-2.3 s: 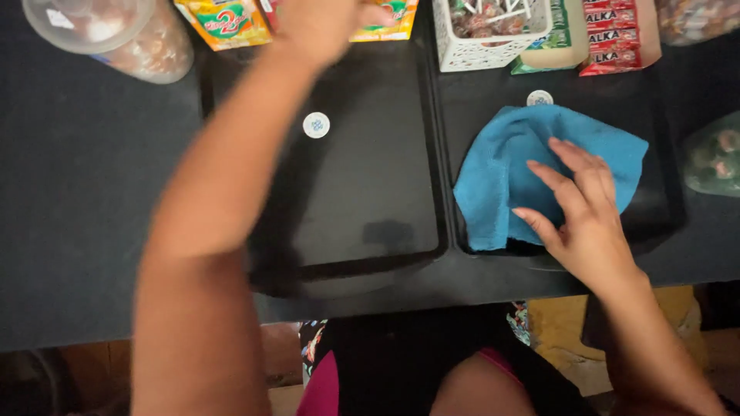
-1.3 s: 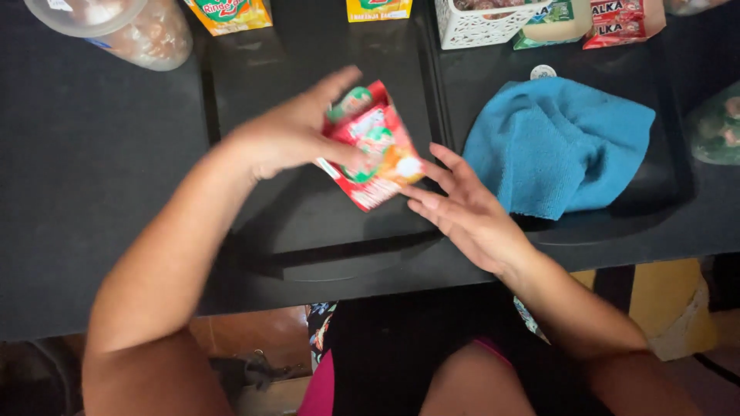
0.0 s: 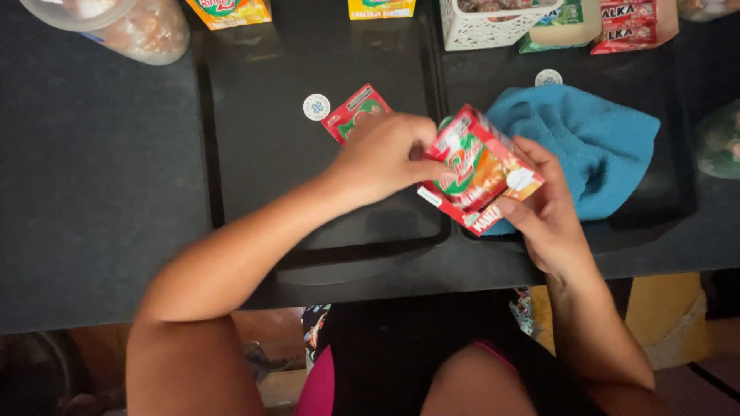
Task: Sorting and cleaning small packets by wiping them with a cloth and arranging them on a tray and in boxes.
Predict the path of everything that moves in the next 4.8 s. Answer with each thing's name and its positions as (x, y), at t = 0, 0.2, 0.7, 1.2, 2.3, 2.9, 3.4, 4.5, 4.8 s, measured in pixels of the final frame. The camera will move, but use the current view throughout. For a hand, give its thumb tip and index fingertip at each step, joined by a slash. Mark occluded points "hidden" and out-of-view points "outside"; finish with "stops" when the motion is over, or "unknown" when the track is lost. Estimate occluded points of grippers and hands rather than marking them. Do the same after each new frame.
red drink powder packet: (468, 159) (425, 106) (376, 65) stops
red drink powder packet: hidden (481, 169) (473, 164) (362, 104) (335, 92) stops
red drink powder packet: hidden hidden hidden (469, 167) (456, 153) (395, 101) (395, 101) hidden hidden
red drink powder packet: hidden hidden hidden hidden (478, 197) (467, 174) (378, 116) (360, 108) hidden
red drink powder packet: hidden hidden hidden hidden hidden hidden (475, 172) (361, 178) (361, 178)
red drink powder packet: hidden hidden hidden hidden hidden hidden hidden (430, 136) (382, 101)
left hand: (449, 167)/(422, 156) (402, 106)/(399, 105) (460, 184)/(438, 157) (360, 103)/(351, 59) (440, 166)/(414, 151) (463, 198)/(445, 96) (412, 133)/(368, 31) (426, 167)/(411, 67) (412, 131)/(361, 22)
right hand: (500, 201)/(522, 144) (507, 197)/(524, 145) (497, 201)/(520, 145) (499, 199)/(520, 144) (507, 209)/(524, 147) (502, 213)/(513, 149) (518, 198)/(522, 150) (507, 197)/(515, 142) (512, 193)/(523, 138)

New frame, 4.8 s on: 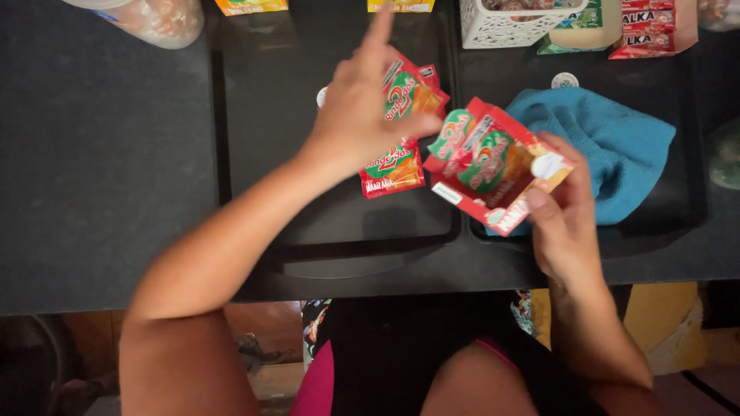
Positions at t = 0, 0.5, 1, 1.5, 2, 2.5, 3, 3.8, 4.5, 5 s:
red cardboard display box: (499, 171) (491, 182) (511, 149) (421, 148) (446, 188) (443, 175) (437, 171) (416, 162) (447, 226) (425, 163)
blue cloth: (594, 154) (594, 154) (594, 154) (573, 156) (495, 179) (482, 191) (471, 202) (463, 181) (531, 166) (490, 136)
red drink powder packet: (491, 162) (458, 153) (396, 90) stops
left hand: (431, 127)/(387, 13) (438, 154)/(437, 68) (395, 89)/(362, 18) (393, 166)/(373, 120) (406, 134)/(428, 114) (445, 220)/(419, 107) (435, 225)/(410, 101) (372, 197)/(382, 94) (446, 251)/(458, 113) (461, 178)/(389, 78)
right hand: (533, 194)/(544, 140) (521, 195)/(526, 140) (548, 186)/(556, 134) (498, 204)/(513, 147) (473, 199)/(484, 182) (463, 218)/(447, 165) (427, 225)/(428, 155) (434, 245)/(405, 208) (530, 219)/(538, 183) (463, 219)/(471, 179)

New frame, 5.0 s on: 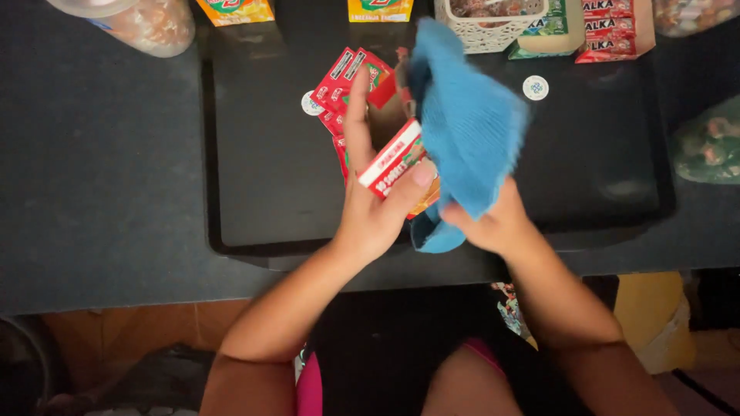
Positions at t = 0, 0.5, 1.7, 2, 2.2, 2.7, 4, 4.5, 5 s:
red cardboard display box: (395, 150) (411, 135) (367, 108) (368, 106) (365, 96) (489, 117) (394, 114) stops
blue cloth: (465, 133) (487, 119) (427, 143) (485, 139) (523, 102) (553, 142) (526, 116) (543, 124) (550, 131)
red drink powder packet: (368, 81) (368, 81) (368, 81) (368, 81) (368, 81) (368, 81) (294, 87) (269, 79) (406, 152)
left hand: (427, 162)/(361, 73) (423, 163)/(369, 92) (369, 140)/(405, 101) (302, 114)/(374, 94) (310, 113)/(367, 83) (444, 121)/(462, 112) (318, 123)/(287, 44) (281, 99)/(250, 42) (395, 155)/(401, 114)
right hand: (443, 213)/(449, 174) (480, 142)/(490, 122) (430, 197)/(401, 183) (500, 151)/(478, 154) (533, 124)/(521, 112) (517, 173)/(506, 101) (499, 151)/(507, 91) (581, 116)/(608, 85) (551, 173)/(560, 149)

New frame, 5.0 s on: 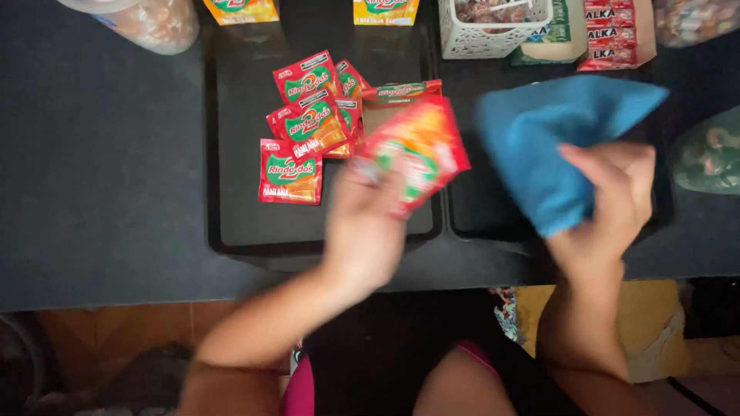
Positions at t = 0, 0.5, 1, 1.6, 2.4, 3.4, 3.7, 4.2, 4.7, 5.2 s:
blue cloth: (555, 139) (520, 176) (537, 222) (591, 150) (579, 180) (532, 186) (535, 180) (539, 186) (549, 191) (581, 191)
red drink powder packet: (312, 125) (312, 125) (312, 125) (312, 125) (312, 125) (312, 125) (326, 126) (300, 99) (495, 235) (467, 194)
red drink powder packet: (414, 156) (486, 193) (528, 192) (517, 201) (461, 98) (405, 108) stops
left hand: (401, 158)/(407, 118) (491, 184)/(520, 166) (501, 192)/(532, 154) (505, 209)/(526, 192) (432, 117)/(458, 73) (360, 67)/(370, 30) (322, 160)/(336, 88) (292, 118)/(299, 79) (488, 217)/(526, 201) (464, 194)/(441, 172)
right hand: (555, 180)/(564, 157) (494, 206)/(511, 160) (547, 241)/(576, 218) (568, 191)/(614, 125) (568, 198)/(579, 166) (542, 172)/(526, 160) (533, 165)/(544, 144) (557, 184)/(560, 158) (553, 190)/(573, 159) (602, 196)/(616, 161)

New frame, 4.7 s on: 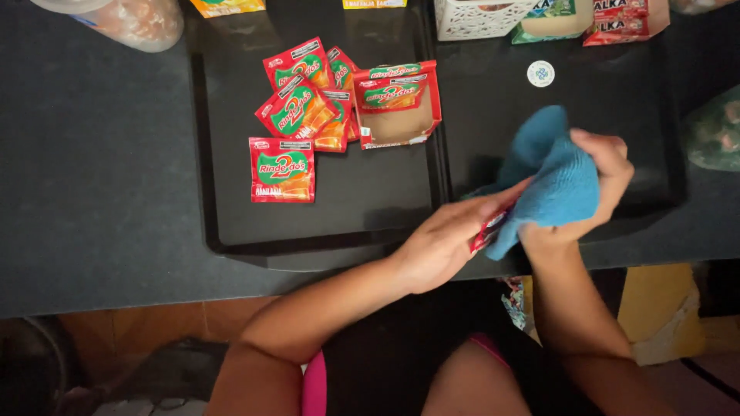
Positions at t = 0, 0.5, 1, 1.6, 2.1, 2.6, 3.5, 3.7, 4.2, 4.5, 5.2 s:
blue cloth: (549, 179) (582, 180) (470, 210) (533, 169) (532, 169) (526, 172) (530, 173) (495, 200) (529, 188) (572, 179) (519, 193)
red drink powder packet: (296, 112) (296, 112) (296, 112) (296, 112) (296, 112) (296, 112) (267, 64) (456, 160) (496, 206) (488, 209) (477, 202)
red drink powder packet: (491, 228) (460, 187) (439, 181) (422, 66) (416, 55) (397, 104) stops
left hand: (485, 209)/(526, 190) (459, 186)/(435, 163) (437, 195)/(468, 154) (410, 54)/(436, 30) (383, 43)/(414, 31) (382, 88)/(397, 21) (274, 101)/(270, 72) (442, 190)/(470, 152) (493, 195)/(495, 179) (483, 229)/(484, 191) (491, 234)/(489, 194)
right hand: (553, 178)/(574, 144) (605, 185)/(620, 145) (453, 213)/(460, 166) (533, 158)/(565, 102) (529, 154)/(558, 101) (520, 158)/(549, 105) (530, 174)/(564, 120) (508, 173)/(517, 154) (503, 211)/(529, 183) (556, 236)/(562, 201) (503, 201)/(511, 151)

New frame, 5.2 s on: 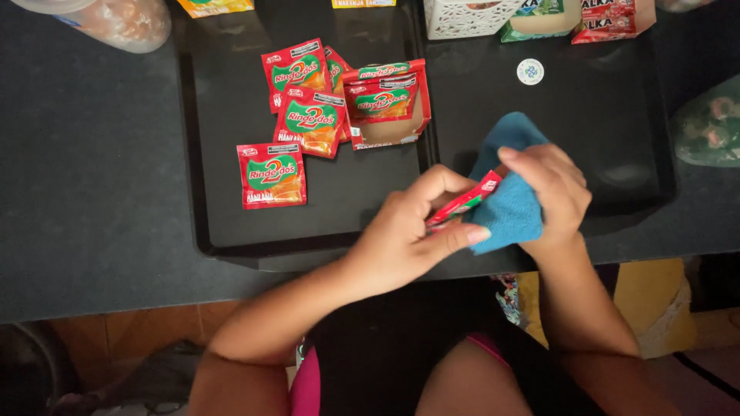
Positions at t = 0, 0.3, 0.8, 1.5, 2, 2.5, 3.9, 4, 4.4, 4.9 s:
blue cloth: (509, 191) (515, 180) (510, 184) (498, 182) (496, 175) (484, 203) (504, 193) stops
red drink powder packet: (311, 120) (312, 122) (313, 123) (314, 126) (347, 113) (453, 207) (450, 187) (465, 187) (395, 72) (384, 116)
red drink powder packet: (465, 200) (423, 92) (389, 87) (381, 107) stops
left hand: (482, 232)/(479, 192) (419, 104)/(421, 72) (370, 86)/(373, 66) (322, 161)/(335, 91) (347, 134)/(341, 96) (429, 185)/(476, 181) (452, 197)/(460, 155) (453, 188)/(469, 169) (380, 61)/(367, 60) (303, 65)/(325, 20)
right hand: (493, 199)/(501, 148) (517, 158)/(524, 127) (506, 170)/(511, 132) (504, 175)/(534, 136) (498, 184)/(516, 178) (483, 209)/(493, 157) (481, 175)/(491, 174) (479, 178)/(491, 176) (489, 167)/(506, 155) (481, 173)/(502, 151)

